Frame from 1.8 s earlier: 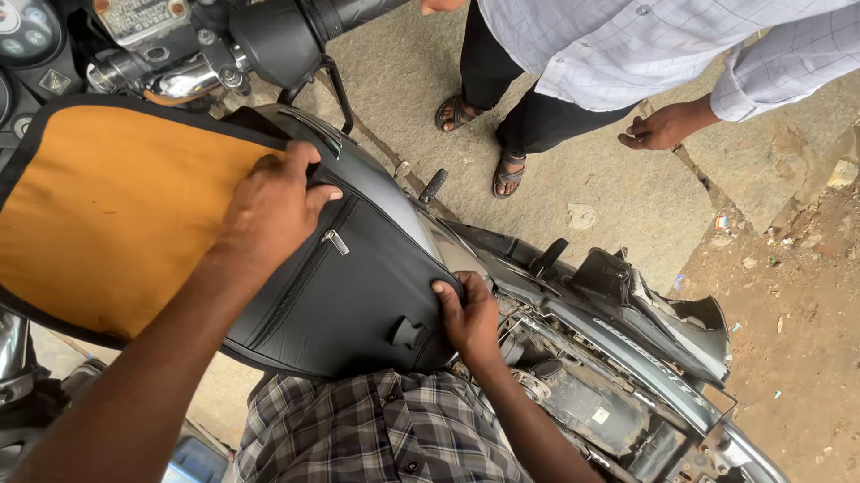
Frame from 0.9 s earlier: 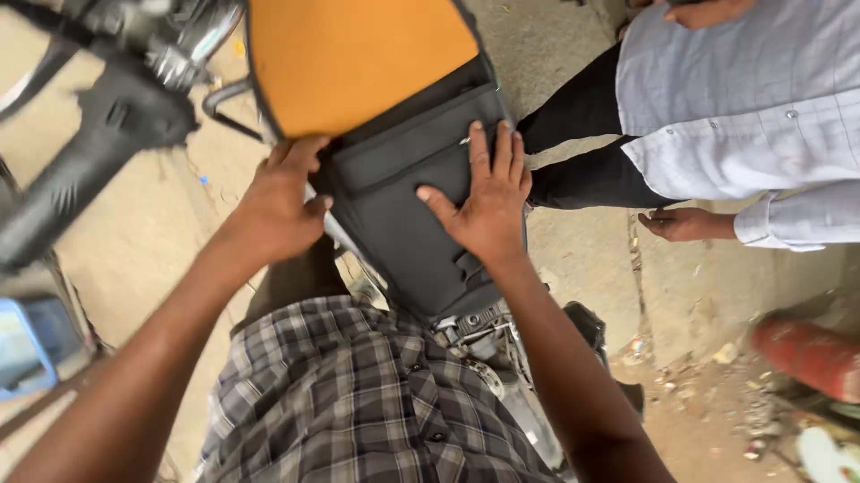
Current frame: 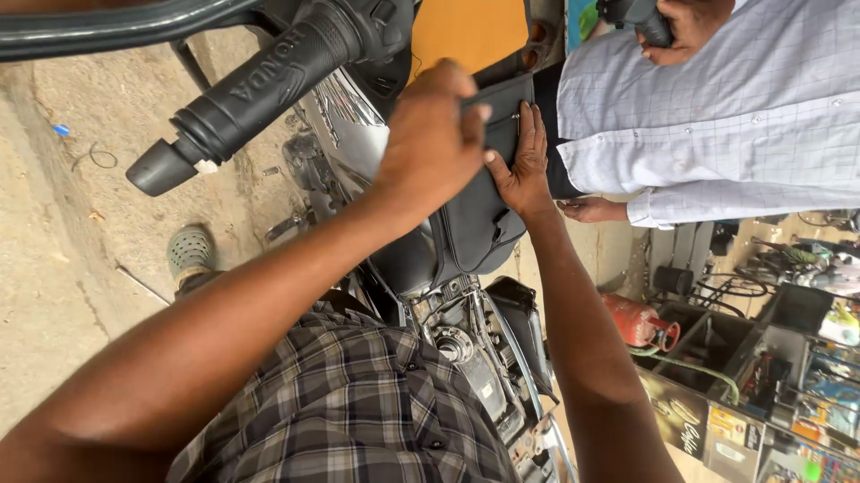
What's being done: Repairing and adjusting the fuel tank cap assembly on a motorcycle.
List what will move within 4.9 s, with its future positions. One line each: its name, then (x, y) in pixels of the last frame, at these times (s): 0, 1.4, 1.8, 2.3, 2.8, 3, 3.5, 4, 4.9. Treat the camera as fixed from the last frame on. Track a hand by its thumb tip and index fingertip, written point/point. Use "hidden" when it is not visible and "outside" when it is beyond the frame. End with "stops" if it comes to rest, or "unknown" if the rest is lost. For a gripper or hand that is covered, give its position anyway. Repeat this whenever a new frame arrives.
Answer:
black tank cover with orange-lined flap: (477, 134) (489, 99) (486, 82) (470, 101) (466, 123) (477, 131) (487, 125) (494, 126) (495, 123)
left hand: (482, 109)/(467, 94) (440, 18)/outside (439, 69)/outside (432, 154)/(475, 132) (438, 204)/(446, 187) (462, 71)/(451, 23) (489, 229)/(529, 192) (503, 212)/(510, 210) (509, 214)/(516, 206)
right hand: (484, 158)/(527, 104) (500, 195)/(539, 146) (433, 211)/(472, 131) (436, 179)/(474, 119) (489, 240)/(501, 218) (487, 247)/(515, 229) (489, 255)/(505, 245) (492, 249)/(504, 235) (501, 243)/(520, 227)

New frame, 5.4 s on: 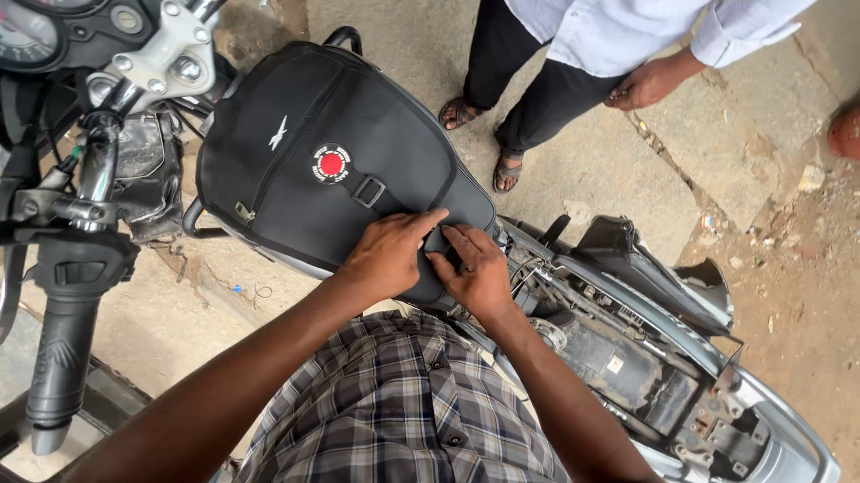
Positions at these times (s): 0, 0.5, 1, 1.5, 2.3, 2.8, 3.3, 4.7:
black tank cover with orange-lined flap: (343, 168) (328, 152) (316, 162) (291, 142) (325, 155) (339, 181) (341, 149) (304, 140)
left hand: (415, 244)/(437, 202) (411, 266)/(434, 224) (362, 160)/(339, 114) (238, 121)/(223, 108) (215, 229)/(206, 230) (407, 275)/(400, 218) (405, 248)/(408, 208) (368, 188)/(347, 126)
right hand: (433, 256)/(446, 228) (431, 253)/(442, 209) (387, 242)/(405, 180) (267, 120)/(261, 55) (254, 65)/(253, 21) (450, 242)/(462, 200) (439, 237)/(454, 216) (351, 155)/(349, 76)

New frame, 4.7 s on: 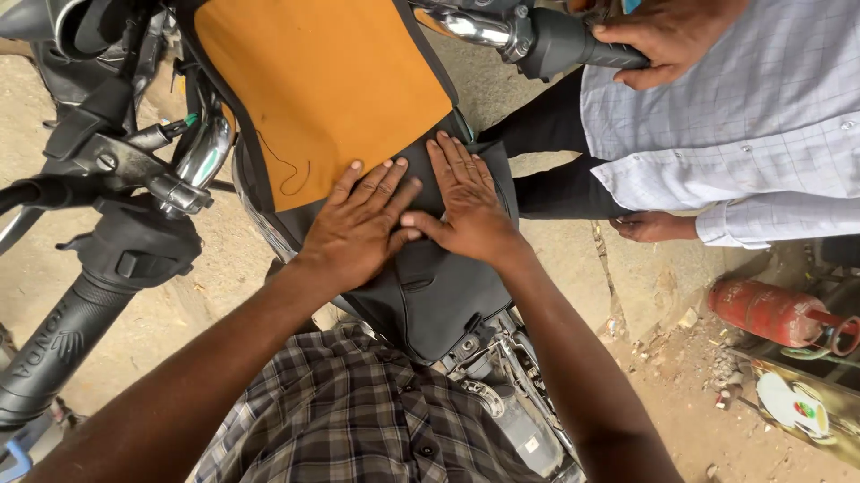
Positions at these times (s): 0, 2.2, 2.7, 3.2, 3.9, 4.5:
black tank cover with orange-lined flap: (376, 188) (494, 327) (494, 327) (459, 304) (404, 267) (431, 279)
metal fuel cap assembly with key: (485, 398) (485, 398) (477, 376) (552, 418) (479, 241) (413, 214)
right hand: (405, 209)/(434, 139) (543, 357)/(542, 350) (478, 401)/(496, 369) (569, 443)/(559, 415) (473, 278)/(499, 246) (452, 289)/(452, 265)

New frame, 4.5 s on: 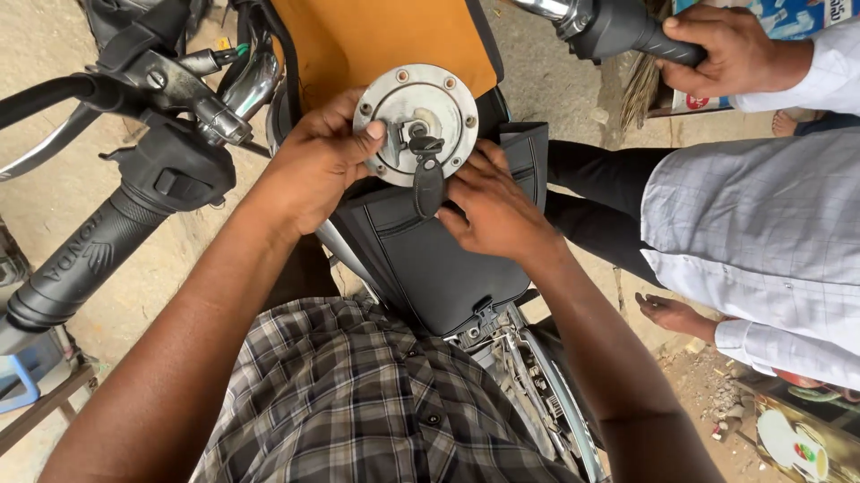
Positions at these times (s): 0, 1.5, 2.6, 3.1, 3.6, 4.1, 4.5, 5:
black tank cover with orange-lined flap: (423, 201) (403, 155) (397, 155) stops
metal fuel cap assembly with key: (417, 126) (427, 170) (425, 170) (426, 169) (422, 175) (421, 175) (466, 185) (457, 208)
left hand: (384, 125)/(397, 110) (348, 163)/(365, 98) (406, 194)/(385, 134) (395, 185)/(392, 136) (377, 181)/(387, 170) (399, 178)/(411, 176) (416, 181)/(435, 158) (414, 168)/(418, 165)
right hand: (443, 213)/(446, 189) (442, 148)/(439, 153) (453, 165)/(437, 128) (428, 211)/(430, 133) (408, 211)/(426, 133) (406, 204)/(412, 148) (448, 221)/(458, 183) (474, 267)/(476, 269)

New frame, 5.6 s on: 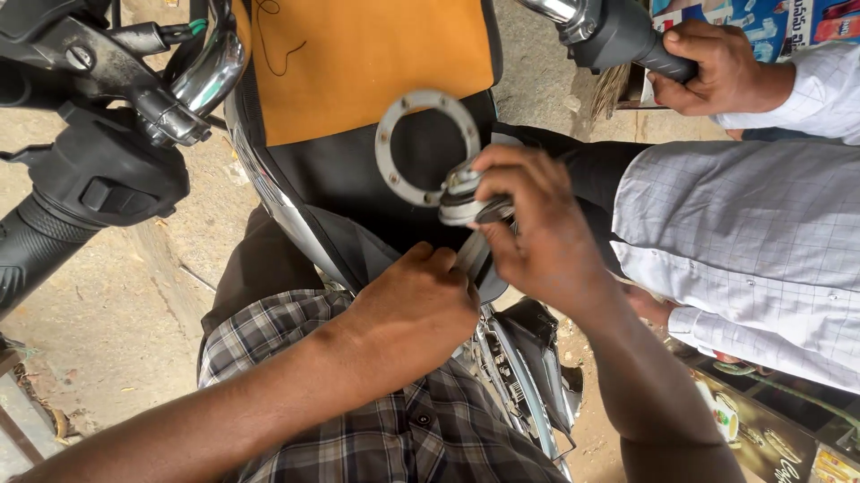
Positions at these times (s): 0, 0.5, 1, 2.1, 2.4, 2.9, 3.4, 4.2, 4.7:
black tank cover with orange-lined flap: (383, 154) (407, 136) (407, 136) (407, 136) (407, 136) (407, 136) (407, 136) (407, 136) (397, 163)
metal fuel cap assembly with key: (443, 168) (450, 181) (451, 185) (451, 181) (452, 185) (447, 192) (445, 195) (438, 189) (442, 196)
left hand: (439, 320)/(436, 316) (420, 208)/(411, 119) (410, 201)/(405, 120) (413, 208)/(395, 129) (413, 205)/(394, 134) (395, 192)/(391, 136) (405, 189)/(394, 142) (413, 200)/(406, 142) (409, 196)/(403, 138)
right hand: (488, 224)/(494, 198) (487, 240)/(478, 214) (492, 212)/(488, 174) (492, 195)/(465, 120) (480, 194)/(462, 127) (474, 186)/(458, 127) (465, 186)/(438, 123) (500, 243)/(467, 191) (483, 163)/(505, 146)

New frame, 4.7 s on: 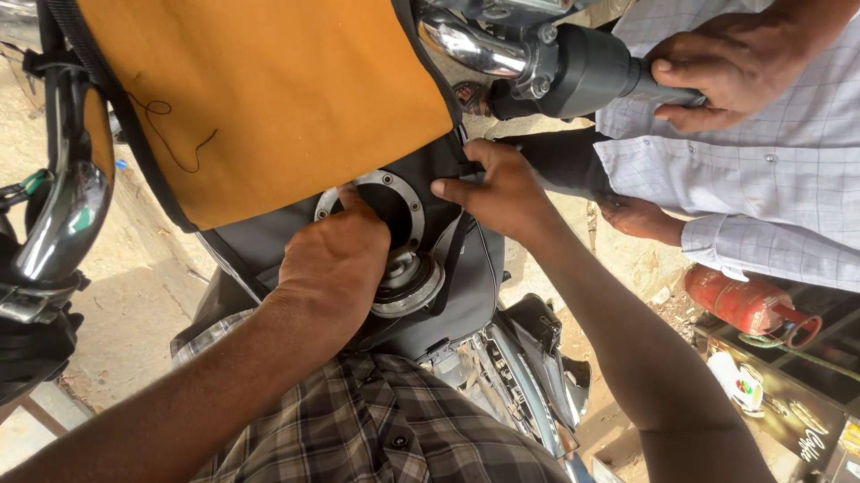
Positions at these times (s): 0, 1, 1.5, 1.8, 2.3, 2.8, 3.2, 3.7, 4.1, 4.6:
black tank cover with orange-lined flap: (343, 201) (351, 195) (339, 195) (336, 204) (344, 199) (341, 205) (338, 196) (337, 189) stops
left hand: (352, 247)/(338, 183) (345, 241)/(346, 176) (250, 326)/(301, 264) (273, 290)/(286, 242) (372, 270)/(329, 175) (351, 258)/(332, 176) (350, 264)/(334, 169) (345, 270)/(331, 175) (336, 251)/(331, 172) (330, 253)/(325, 169)
right hand: (436, 192)/(462, 164) (436, 247)/(401, 168) (430, 228)/(377, 170) (442, 233)/(394, 167) (446, 170)/(461, 161) (494, 130)/(485, 129) (447, 146)/(457, 166) (447, 148)/(468, 168) (449, 165)/(464, 163) (460, 181)/(464, 180)

